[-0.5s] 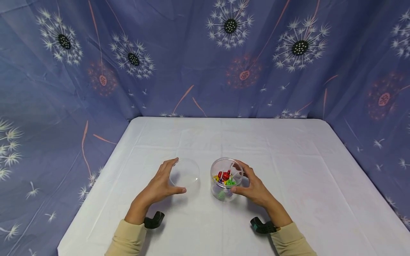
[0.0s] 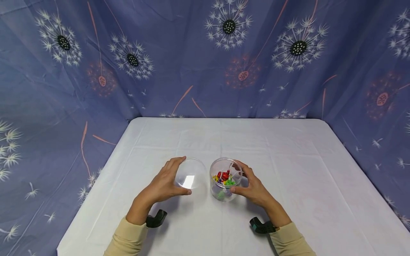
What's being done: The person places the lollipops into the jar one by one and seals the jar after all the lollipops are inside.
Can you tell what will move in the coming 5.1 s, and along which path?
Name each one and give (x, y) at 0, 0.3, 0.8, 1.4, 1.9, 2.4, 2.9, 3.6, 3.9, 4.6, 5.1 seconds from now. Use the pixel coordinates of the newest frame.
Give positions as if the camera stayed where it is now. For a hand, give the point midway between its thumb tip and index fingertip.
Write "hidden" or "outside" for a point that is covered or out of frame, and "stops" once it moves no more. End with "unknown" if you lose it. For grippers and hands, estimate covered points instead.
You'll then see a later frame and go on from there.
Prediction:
clear round plastic jar lid: (190, 175) (194, 175) (194, 171) (206, 161) (218, 163) (225, 168) (226, 171) stops
left hand: (191, 175) (194, 174) (198, 168) (212, 161) (224, 161) (233, 167) (230, 168) (224, 174) stops

